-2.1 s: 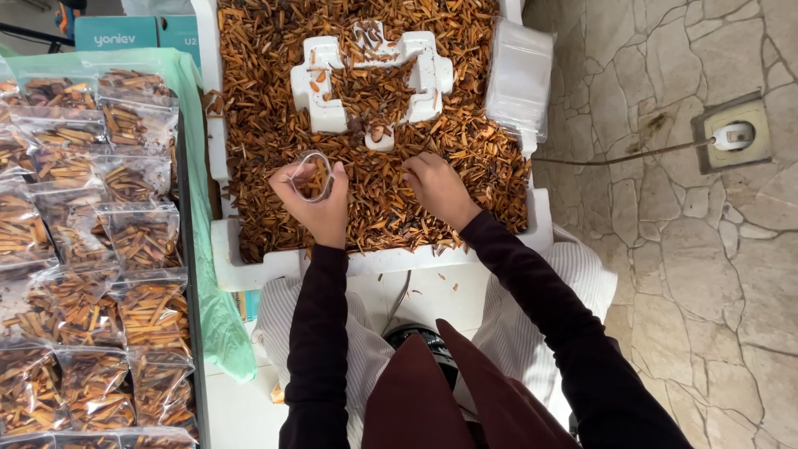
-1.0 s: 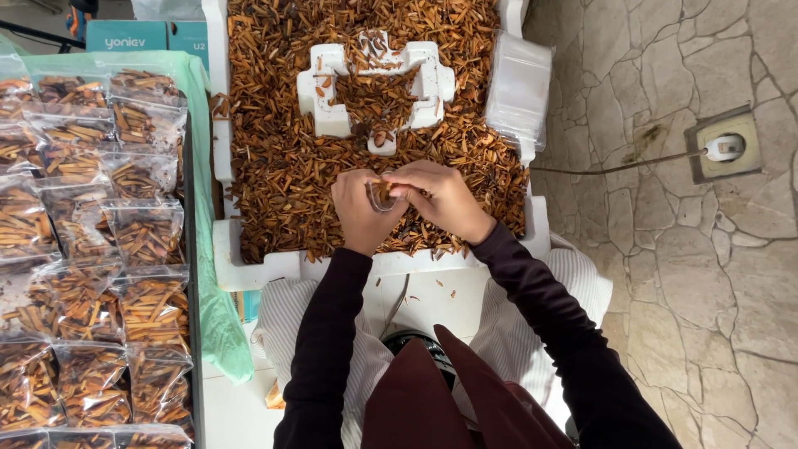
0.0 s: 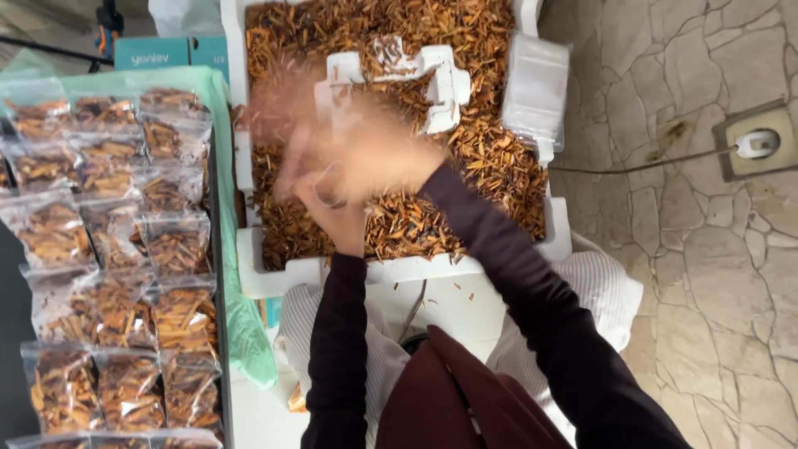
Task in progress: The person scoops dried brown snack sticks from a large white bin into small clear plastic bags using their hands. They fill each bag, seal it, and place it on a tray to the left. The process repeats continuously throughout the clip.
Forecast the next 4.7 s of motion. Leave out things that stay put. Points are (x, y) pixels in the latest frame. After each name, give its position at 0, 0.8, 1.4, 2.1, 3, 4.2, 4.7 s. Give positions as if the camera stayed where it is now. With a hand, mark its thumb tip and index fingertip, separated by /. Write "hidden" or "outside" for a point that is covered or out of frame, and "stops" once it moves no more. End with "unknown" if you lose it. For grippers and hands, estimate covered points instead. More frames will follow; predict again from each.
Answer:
small clear plastic bag: (330, 187) (334, 182) (340, 181) (349, 172) (334, 170) (272, 218) (288, 208)
left hand: (358, 177)/(326, 176) (359, 170)/(329, 175) (365, 170)/(334, 173) (375, 159)/(347, 165) (357, 158)/(327, 163) (295, 204)/(268, 215) (311, 197)/(281, 206)
right hand: (319, 177)/(299, 189) (489, 145)/(483, 122) (511, 172)/(505, 155) (530, 155)/(529, 143) (490, 138)/(487, 126) (446, 186)/(438, 180) (433, 184)/(439, 187)

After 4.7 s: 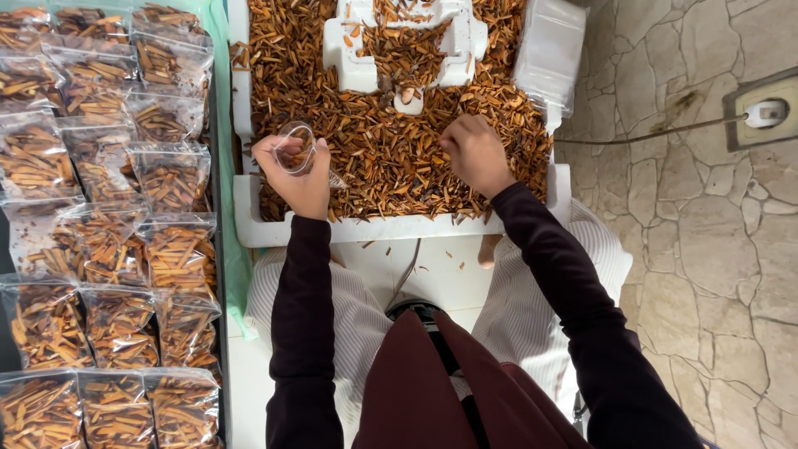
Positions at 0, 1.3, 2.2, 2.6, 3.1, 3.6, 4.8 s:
small clear plastic bag: (295, 148) (263, 136) (305, 127) (321, 123) (345, 126) (418, 145) (361, 112)
pinch of brown snack sticks: hidden hidden hidden (463, 156) (464, 154) (424, 141) hidden
left hand: (319, 139)/(289, 144) (288, 120)/(261, 132) (328, 119)/(298, 121) (346, 115)/(316, 118) (368, 120)/(342, 122) (432, 145)/(414, 137) (385, 110)/(358, 99)
right hand: (442, 139)/(447, 142) (437, 127)/(431, 126) (444, 123)/(442, 124) (470, 156)/(468, 151) (472, 151)/(474, 152) (433, 137)/(419, 132) (491, 98)/(484, 83)

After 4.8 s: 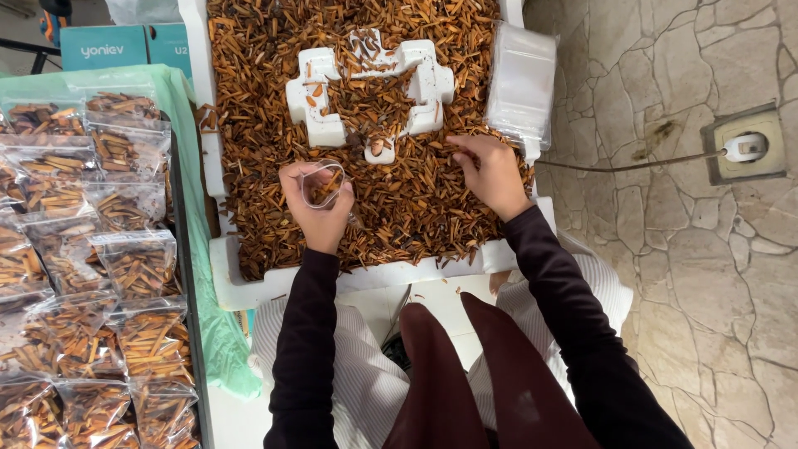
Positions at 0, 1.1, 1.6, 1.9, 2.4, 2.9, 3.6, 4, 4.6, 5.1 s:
left hand: (348, 180)/(317, 175) (349, 181)/(317, 172) (344, 180)/(316, 171) (342, 179)/(312, 170) (332, 179)/(302, 172) (331, 179)/(299, 174) (333, 180)/(302, 174) (335, 180)/(303, 174) (340, 177)/(308, 172) (345, 177)/(314, 172)
right hand: (459, 152)/(449, 138) (413, 166)/(418, 168) (415, 161)/(421, 154) (413, 172)/(417, 168) (442, 145)/(440, 144) (423, 174)/(425, 168) (451, 150)/(445, 150) (460, 141)/(451, 130) (462, 189)/(464, 185) (528, 136)/(523, 146)

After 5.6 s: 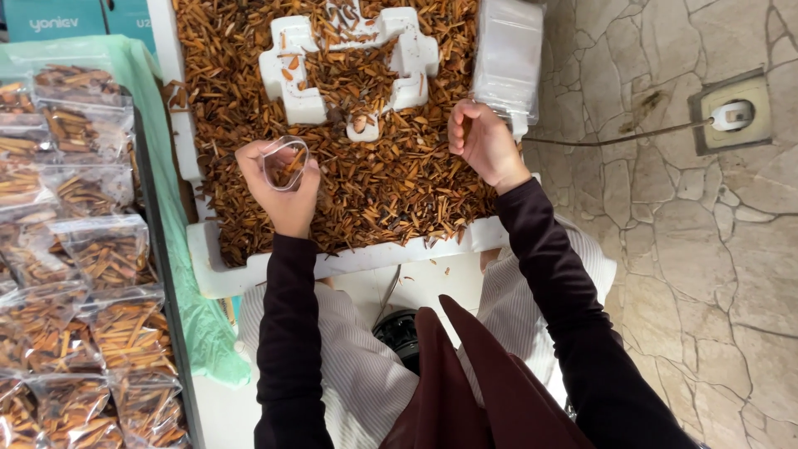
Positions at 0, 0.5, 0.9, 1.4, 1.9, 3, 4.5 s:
small clear plastic bag: (284, 165) (259, 174) (281, 190) (294, 222) (332, 255) (362, 232) (378, 224)
left hand: (314, 156)/(275, 150) (287, 163)/(248, 164) (305, 183)/(272, 182) (317, 212)/(284, 215) (347, 251)/(324, 250) (378, 234)/(350, 226) (391, 230)/(369, 223)
right hand: (463, 109)/(457, 120) (388, 216)/(392, 205) (395, 205)/(400, 203) (417, 225)/(422, 219) (411, 215)/(406, 218) (326, 233)/(294, 228) (405, 227)/(399, 224)

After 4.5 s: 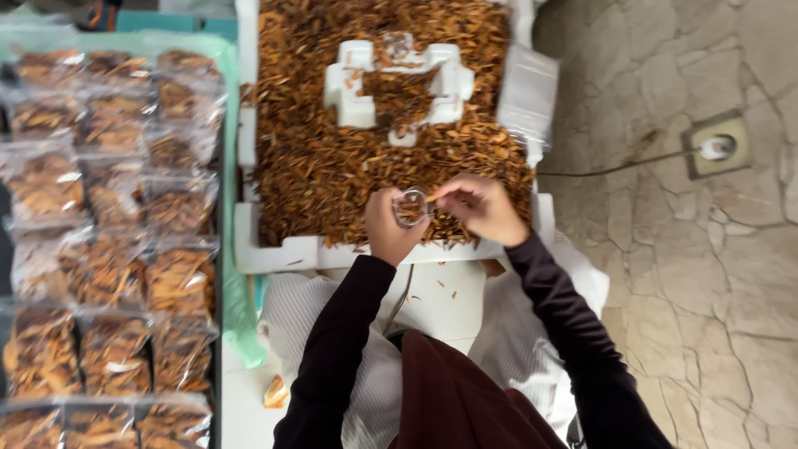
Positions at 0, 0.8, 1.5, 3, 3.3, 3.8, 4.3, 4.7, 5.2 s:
small clear plastic bag: (410, 207) (414, 196) (356, 168) (371, 168) (369, 168) (362, 174) (365, 180) stops
left hand: (421, 214)/(403, 204) (422, 199)/(412, 190) (372, 160)/(355, 161) (384, 162)/(372, 161) (383, 158)/(367, 160) (376, 168)/(363, 169) (379, 173)/(363, 174) stops
right hand: (438, 202)/(434, 197) (442, 201)/(439, 194) (538, 185)/(535, 170) (465, 179)/(456, 172) (525, 154)/(531, 138) (522, 168)/(528, 163) (500, 176)/(498, 166) (541, 160)/(530, 152) (525, 195)/(526, 190)

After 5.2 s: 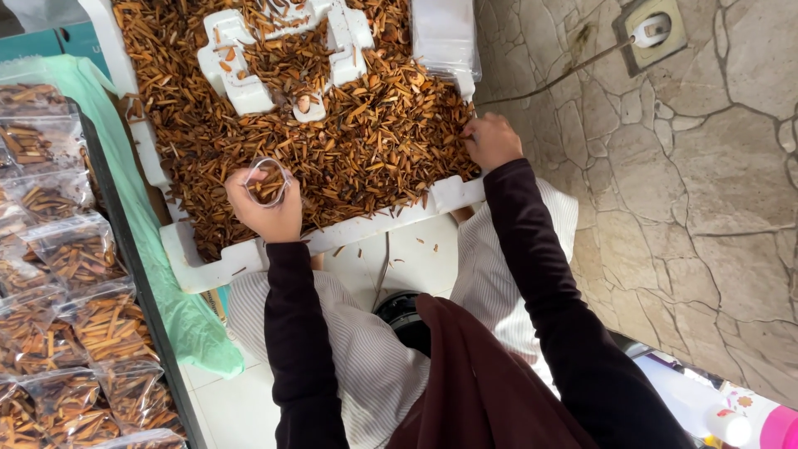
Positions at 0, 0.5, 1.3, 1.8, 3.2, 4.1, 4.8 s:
right hand: (468, 141)/(468, 135) (467, 126)/(460, 129) (420, 144)/(420, 143) (420, 150)/(417, 146) (417, 152)/(419, 146) (403, 147)/(410, 146) (422, 131)/(416, 144)

